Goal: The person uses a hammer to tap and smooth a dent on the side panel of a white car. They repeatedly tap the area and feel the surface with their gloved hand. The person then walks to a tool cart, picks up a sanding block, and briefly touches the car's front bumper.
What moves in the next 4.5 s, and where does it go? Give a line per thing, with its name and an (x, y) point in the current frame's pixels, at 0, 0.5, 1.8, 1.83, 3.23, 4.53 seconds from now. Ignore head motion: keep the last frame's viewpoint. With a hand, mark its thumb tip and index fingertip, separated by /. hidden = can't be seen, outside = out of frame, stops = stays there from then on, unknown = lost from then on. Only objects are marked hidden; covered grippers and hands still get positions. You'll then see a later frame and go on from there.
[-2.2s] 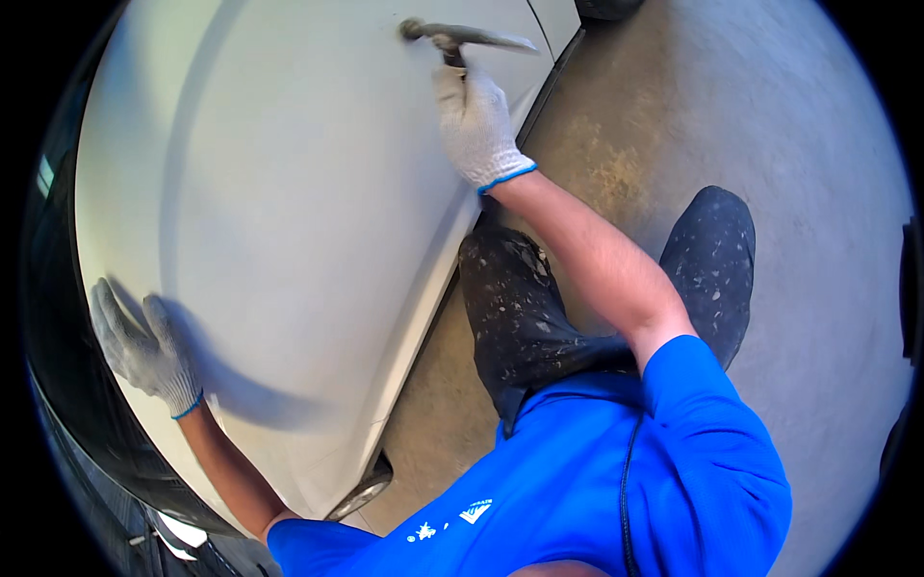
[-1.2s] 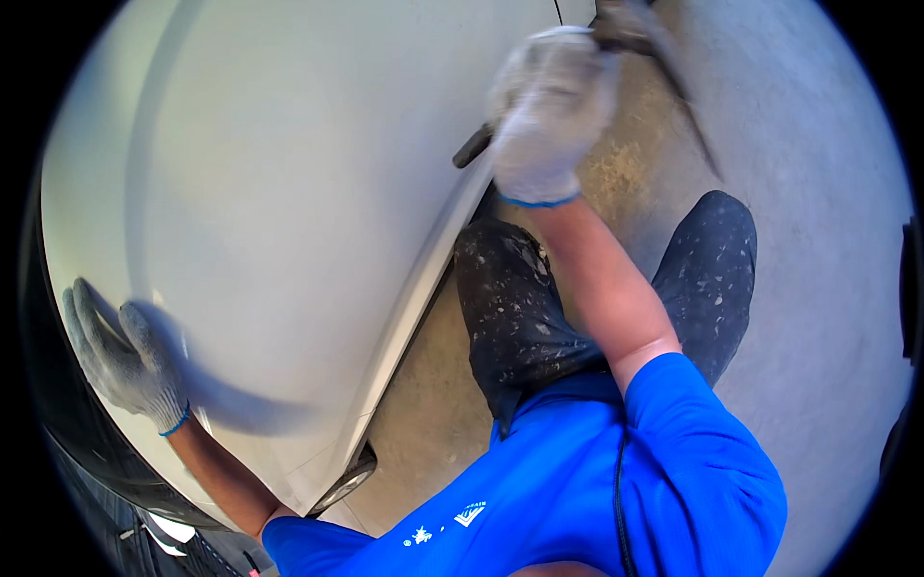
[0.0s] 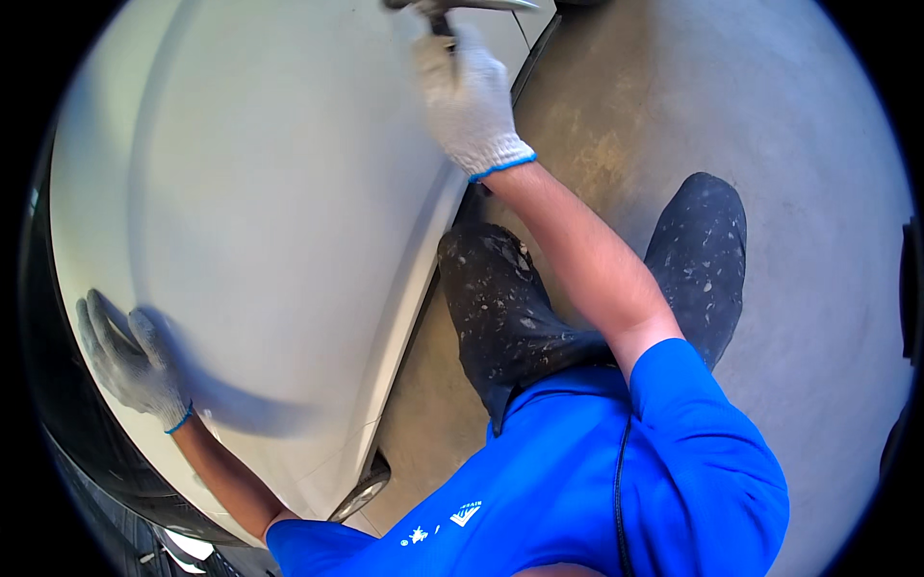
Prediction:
metal body hammer with pick end: (440, 22) (571, 47) (572, 116) (574, 115) (457, 34) (567, 16)
left hand: (126, 306)/(90, 290) (312, 166)/(277, 97) (395, 171)/(390, 105) (392, 188)/(386, 122) (358, 230)/(336, 159) (355, 176)/(336, 103)
right hand: (427, 45)/(439, 35) (548, 57)/(551, 62) (560, 118)/(559, 135) (561, 117)/(560, 134) (443, 52)/(430, 45) (538, 17)/(537, 37)

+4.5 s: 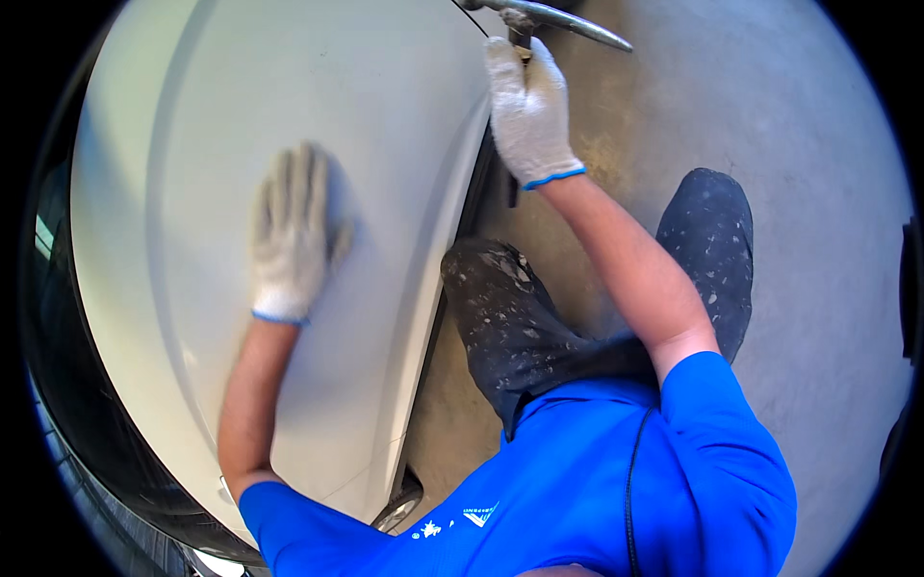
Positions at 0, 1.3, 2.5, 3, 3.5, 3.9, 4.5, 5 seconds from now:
metal body hammer with pick end: (520, 38) (547, 120) (553, 117) (562, 104) (564, 111) (505, 79) (423, 16) (469, 58)
left hand: (346, 222)/(317, 156) (401, 208)/(399, 147) (345, 85)/(316, 27) (376, 163)/(351, 99) unknown
right hand: (490, 45)/(496, 64) (528, 124)/(534, 137) (538, 125)/(545, 139) (546, 112)/(553, 121) (549, 116)/(555, 128) (503, 94)/(505, 106) (407, 53)/(407, 74) (454, 75)/(461, 102)

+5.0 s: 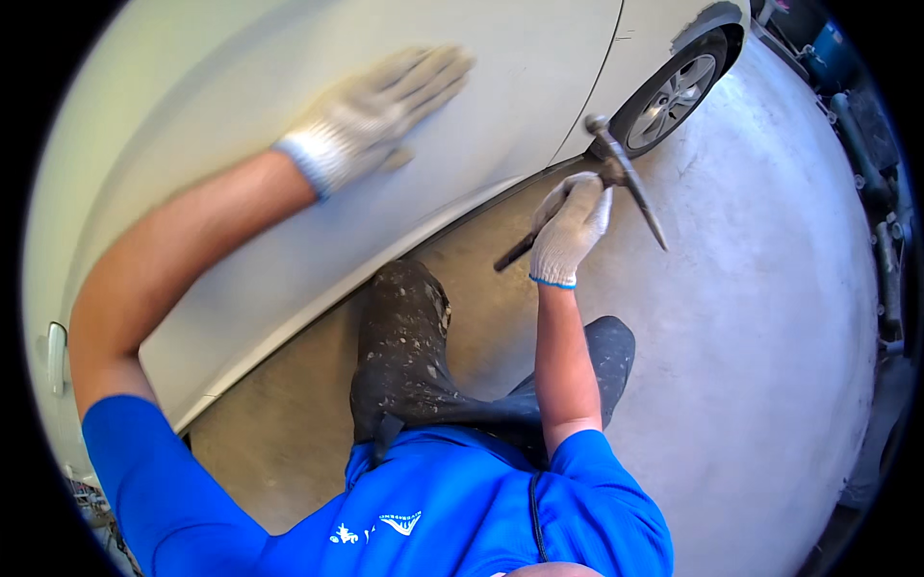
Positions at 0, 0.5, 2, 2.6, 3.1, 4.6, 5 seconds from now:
metal body hammer with pick end: (611, 175) (556, 257) (533, 288) (521, 290) (525, 288) stops
left hand: (403, 154)/(462, 75) (414, 132)/(476, 111) (444, 290)/(476, 238) (521, 123)/(564, 87) (414, 176)/(459, 122) (465, 136)/(511, 86) (423, 153)/(475, 92)
right hand: (594, 174)/(571, 187) (554, 256)/(541, 270) (530, 288)/(521, 297) (514, 290)/(507, 296) (518, 289)/(510, 294) stops

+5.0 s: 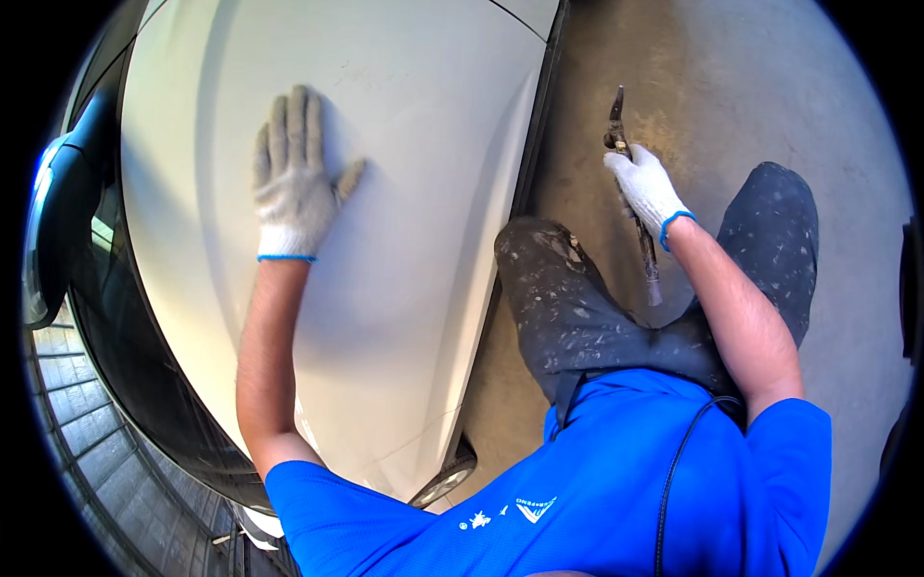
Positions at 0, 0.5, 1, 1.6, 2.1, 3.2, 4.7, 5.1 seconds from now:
metal body hammer with pick end: (621, 147) (625, 154) (624, 152) (626, 160) (633, 148) (646, 150) (614, 196) (601, 197)
left hand: (360, 156)/(315, 94) (442, 46)/outside (448, 120)/(436, 55) (462, 76)/(447, 17) (397, 98)/(380, 39) (492, 232)/(484, 216) (547, 319)/(528, 315) (536, 312)/(518, 303)
right hand: (608, 156)/(615, 166) (616, 165)/(622, 176) (613, 161)/(622, 171) (615, 165)/(625, 169) (622, 158)/(631, 167) (633, 147)/(648, 149) (614, 207)/(617, 202) (595, 199)/(597, 207)

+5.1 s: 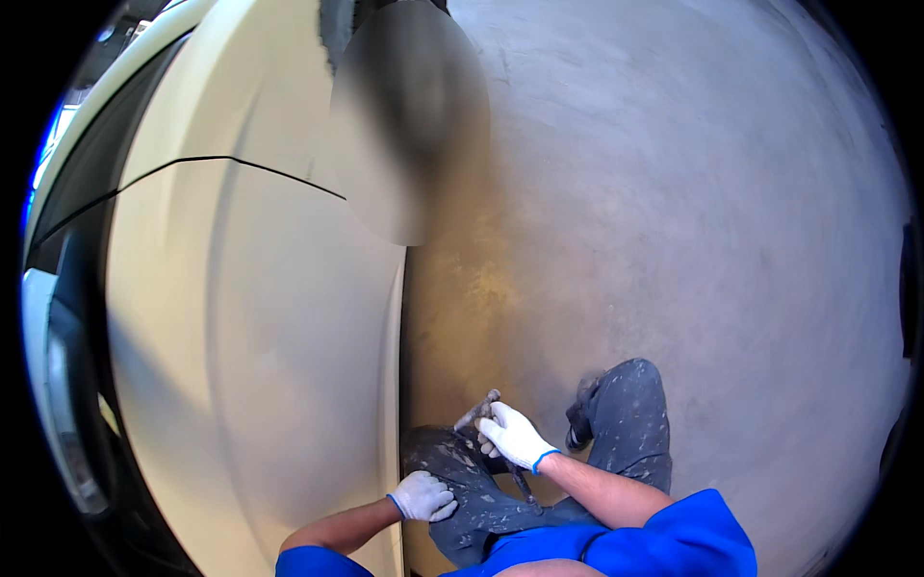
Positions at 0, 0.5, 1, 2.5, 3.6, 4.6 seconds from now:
metal body hammer with pick end: (484, 414) (538, 371) (687, 249) (481, 576) outside outside
left hand: (455, 504)/(437, 502) (484, 497)/(476, 495) (390, 512)/(396, 514) (690, 557)/(688, 550) outside outside
right hand: (481, 420)/(481, 421) (543, 331)/(520, 355) (686, 261)/(693, 254) outside/(487, 572) outside outside

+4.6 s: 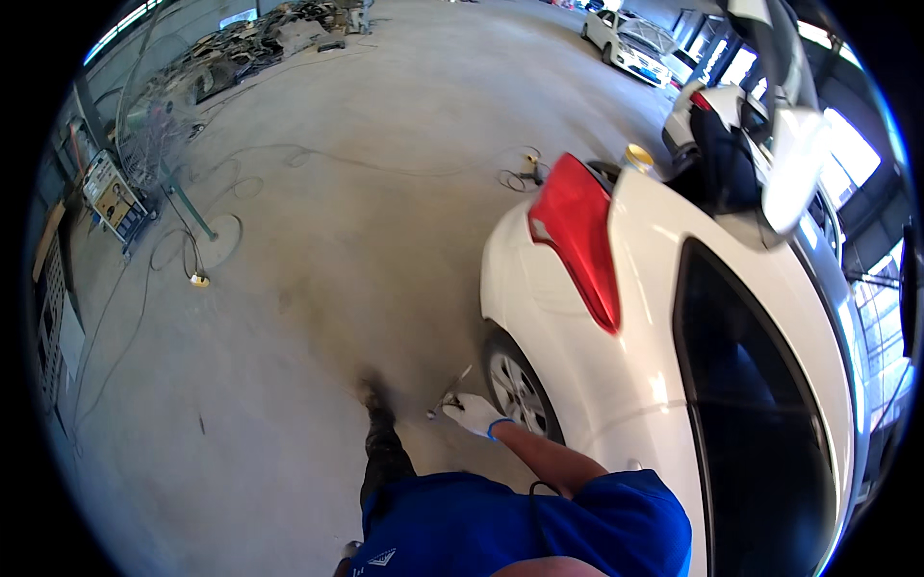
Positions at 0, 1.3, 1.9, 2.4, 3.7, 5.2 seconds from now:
metal body hammer with pick end: (450, 400) (458, 124) (498, 133) (476, 116) (364, 103) (367, 106)
left hand: (365, 538)/(359, 541) (322, 222)/(316, 231) (417, 75)/(416, 77) (428, 80)/(425, 82) stops
right hand: (449, 408)/(457, 406) (454, 123)/(456, 128) (494, 130)/(498, 137) (477, 115)/(469, 115) (367, 99)/(365, 104) (370, 105)/(368, 106)

